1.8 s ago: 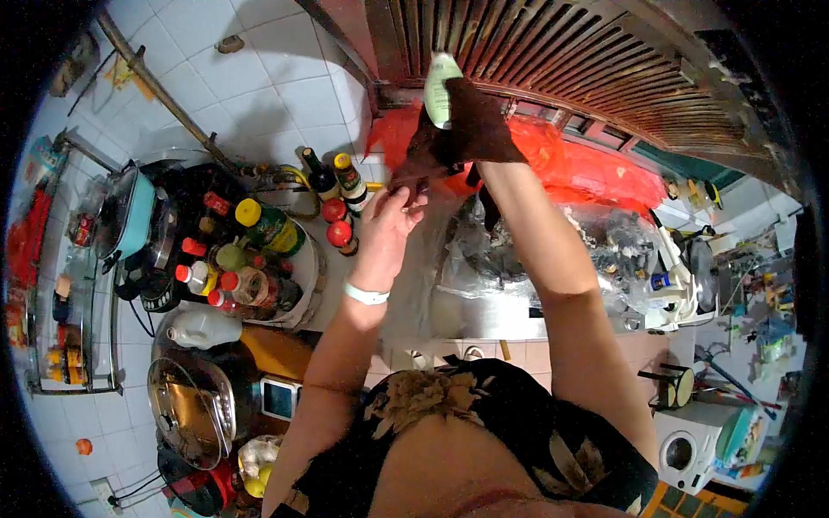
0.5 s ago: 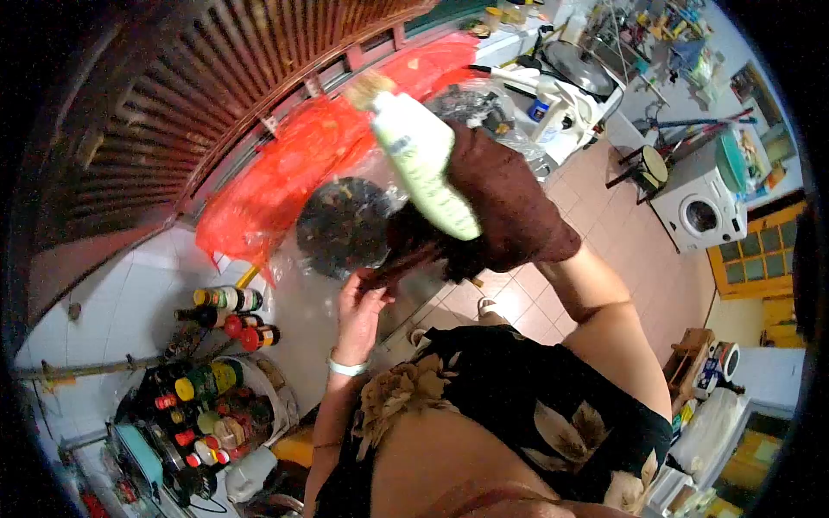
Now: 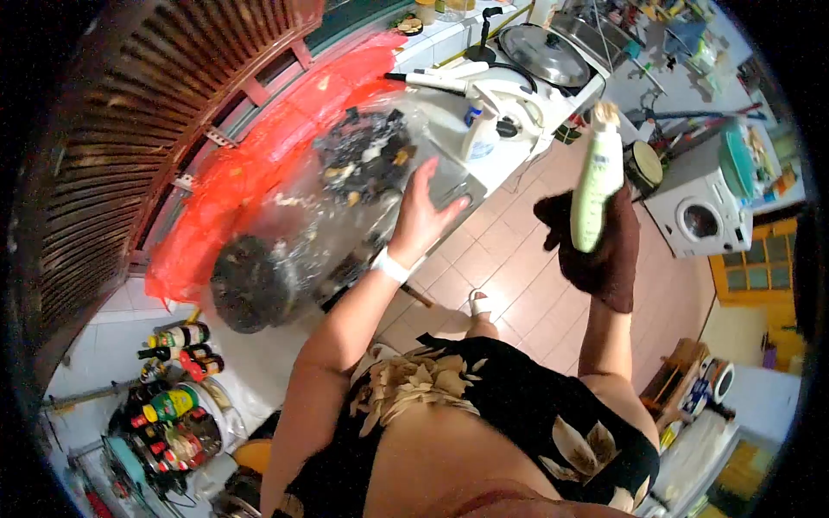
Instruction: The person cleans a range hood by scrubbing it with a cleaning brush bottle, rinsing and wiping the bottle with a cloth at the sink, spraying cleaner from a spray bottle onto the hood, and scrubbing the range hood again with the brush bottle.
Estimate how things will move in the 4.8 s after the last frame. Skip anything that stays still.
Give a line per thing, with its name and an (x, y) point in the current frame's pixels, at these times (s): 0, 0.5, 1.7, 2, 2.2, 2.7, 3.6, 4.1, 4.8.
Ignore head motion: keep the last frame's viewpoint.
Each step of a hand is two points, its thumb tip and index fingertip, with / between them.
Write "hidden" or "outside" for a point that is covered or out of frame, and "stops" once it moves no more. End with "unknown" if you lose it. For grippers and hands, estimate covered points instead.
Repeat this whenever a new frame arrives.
pale green brush bottle: (597, 184) (632, 162) (534, 153) (438, 230) (384, 266) (303, 308) (296, 319) (291, 315) (274, 317)
dark brown cloth: (604, 253) (634, 198) (554, 211) (449, 310) (401, 333) (342, 369) (329, 374) (320, 363) (302, 366)
white spray bottle: (481, 129) (477, 111) (190, 338) (102, 362) (90, 357) (84, 375) (109, 341) (130, 325) (161, 349)
left hand: (461, 202)/(434, 160) (496, 117)/(463, 98) (148, 334)/(130, 331) (75, 358)/(67, 357) (59, 355)/(56, 356) (55, 382)/(53, 381) (80, 336)/(74, 335) (103, 305)/(103, 301) (138, 333)/(134, 331)
right hand: (622, 186)/(587, 181) (630, 158)/(613, 162) (543, 187)/(536, 156) (437, 213)/(417, 220) (391, 266)/(390, 241) (293, 331)/(309, 286) (285, 333)/(306, 300) (279, 348)/(308, 293) (295, 374)/(270, 303)

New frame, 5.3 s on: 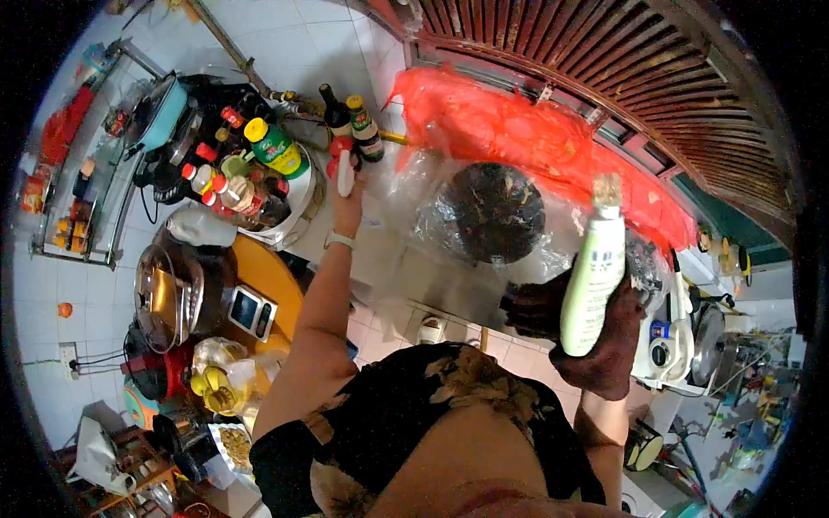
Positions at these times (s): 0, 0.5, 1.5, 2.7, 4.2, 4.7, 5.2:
pale green brush bottle: (595, 277) (592, 280) (507, 268) outside outside (366, 9) (387, 54)
dark brown cloth: (598, 339) (612, 335) (526, 329) (402, 40) (386, 40) (403, 57) (409, 76)
white spray bottle: (347, 184) (328, 201) (351, 194) stops
left hand: (363, 175)/(349, 160) (325, 173)/(307, 163) (356, 181)/(337, 170) (365, 273)/(368, 258) (351, 267)/(357, 257) (353, 265)/(359, 256) (345, 273)/(350, 265)
right hand: (567, 329)/(614, 258) (574, 328)/(594, 263) (494, 323)/(512, 238) (342, 4)/outside (350, 16)/outside (370, 45)/(377, 9) (384, 87)/(392, 50)

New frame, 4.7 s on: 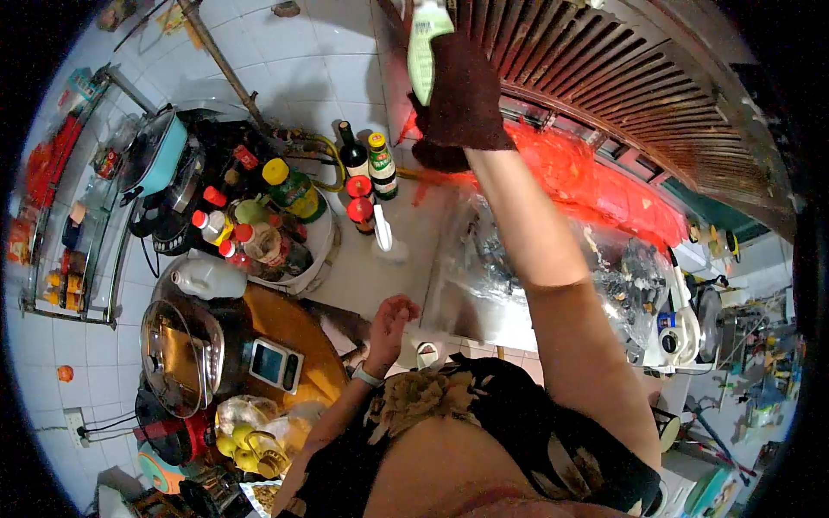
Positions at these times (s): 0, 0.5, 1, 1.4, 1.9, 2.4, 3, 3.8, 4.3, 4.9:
pale green brush bottle: (425, 47) (418, 92) (445, 60) (447, 93) (473, 48) (429, 91) (470, 98) (504, 103) (495, 46) (473, 59)
dark brown cloth: (464, 101) (442, 114) (472, 113) (473, 114) (511, 108) (456, 112) (496, 127) (524, 135) (541, 103) (516, 100)
left hand: (405, 310)/(409, 300) (395, 319)/(398, 310) (404, 314)/(408, 305) (401, 321)/(405, 312) (407, 314)/(411, 306) (396, 322)/(400, 313) (405, 313)/(410, 305) (412, 310)/(417, 303) (423, 304)/(429, 295) (416, 313)/(421, 305)
right hand: (426, 86)/(439, 48) (417, 126)/(421, 87) (446, 91)/(457, 63) (451, 87)/(457, 95) (468, 86)/(481, 54) (428, 119)/(430, 94) (466, 111)/(473, 90) (521, 89)/(512, 85) (498, 79)/(511, 54) (490, 56)/(482, 46)

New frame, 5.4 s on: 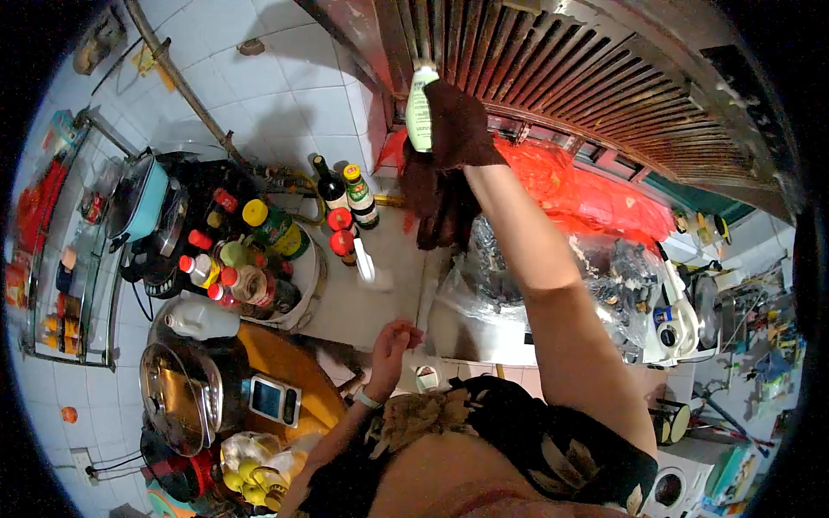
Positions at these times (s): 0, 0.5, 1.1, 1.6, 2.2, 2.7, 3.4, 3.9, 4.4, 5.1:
pale green brush bottle: (420, 107) (435, 128) (590, 260) (641, 299) (597, 237) (630, 194) (639, 185) (649, 177) (644, 184) (636, 188)
dark brown cloth: (452, 142) (473, 165) (624, 309) (664, 344) (607, 298) (635, 230) (650, 218) (653, 206) (658, 212) (647, 200)
left hand: (406, 333)/(412, 325) (402, 285)/(408, 272) (492, 310)/(505, 282) (534, 297)/(554, 295) (580, 278)/(579, 255) (627, 235)/(617, 222) (646, 226)/(644, 219) (641, 220)/(640, 215) (655, 222)/(656, 221) (653, 221)/(653, 223)
right hand: (425, 102)/(421, 94) (445, 118)/(439, 112) (569, 303)/(598, 228) (613, 329)/(659, 262) (595, 274)/(606, 253) (635, 195)/(629, 194) (650, 182)/(642, 179) (652, 169)/(648, 174) (648, 178)/(643, 177) (644, 183)/(642, 182)

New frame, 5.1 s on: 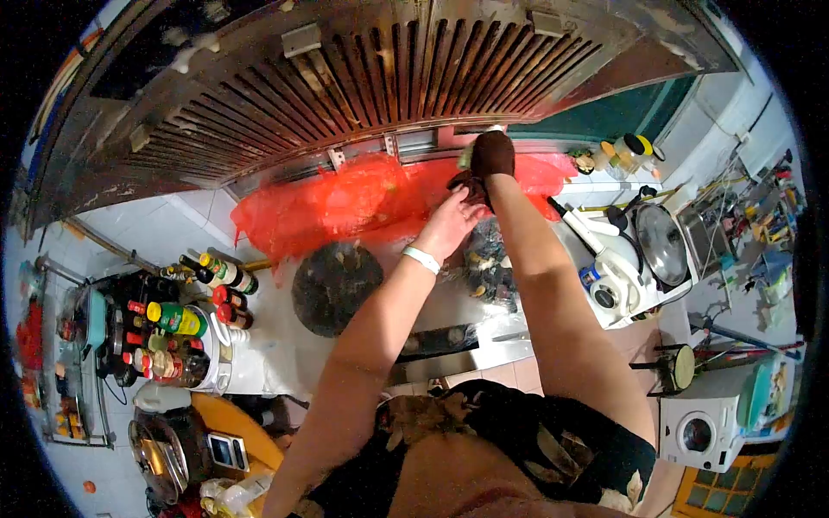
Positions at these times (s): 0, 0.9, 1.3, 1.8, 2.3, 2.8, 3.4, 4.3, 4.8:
pale green brush bottle: (468, 155) (484, 154) (403, 167) (380, 270) (352, 337) (301, 392) (382, 436) (589, 415) (568, 387)
dark brown cloth: (488, 162) (508, 162) (435, 177) (446, 263) (426, 346) (400, 393) (605, 399) (639, 393) (572, 305)
left hand: (464, 189)/(473, 190) (471, 181)/(486, 176) (389, 209)/(400, 202) (400, 283)/(397, 262) (356, 356)/(350, 325) (319, 423)/(337, 384) (365, 457)/(422, 413) (593, 429)/(601, 398) (583, 397)/(578, 365)
right hand: (473, 146)/(475, 145) (490, 137)/(492, 142) (405, 154)/(402, 152) (401, 270)/(384, 241) (374, 352)/(373, 341) (342, 415)/(354, 420) (564, 460)/(568, 444) (670, 398)/(665, 391) (601, 364)/(608, 334)

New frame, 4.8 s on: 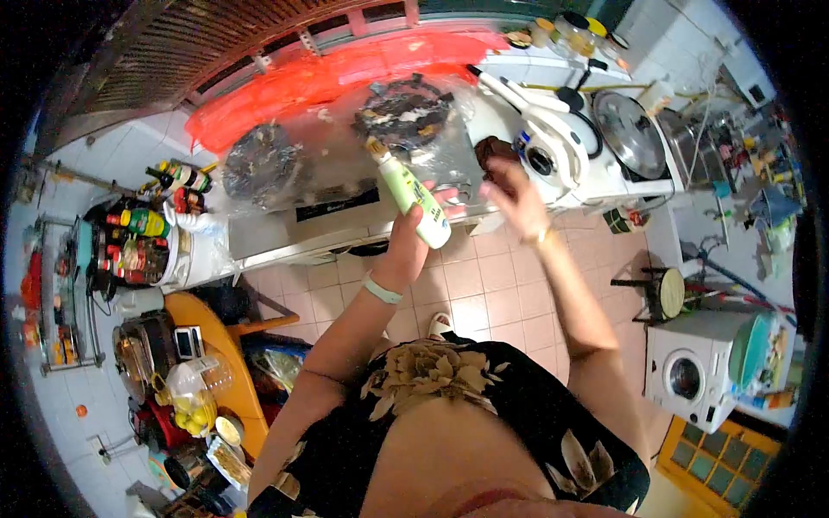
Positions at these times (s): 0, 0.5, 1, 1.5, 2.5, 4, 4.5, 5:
pale green brush bottle: (411, 198) (393, 163) (386, 41) (339, 18) (262, 28) outside (161, 36) (131, 23)
left hand: (418, 203)/(439, 184) (404, 183)/(400, 167) (244, 254)/(253, 243) (214, 258)/(222, 250) (205, 252)/(211, 245) (199, 253)/(204, 244) stops
right hand: (486, 194)/(497, 163) (402, 195)/(418, 174) (380, 54)/(406, 55) (326, 30)/(350, 30) (260, 36)/(275, 33) (162, 13)/outside (154, 53)/(178, 34) (128, 35)/(131, 11)

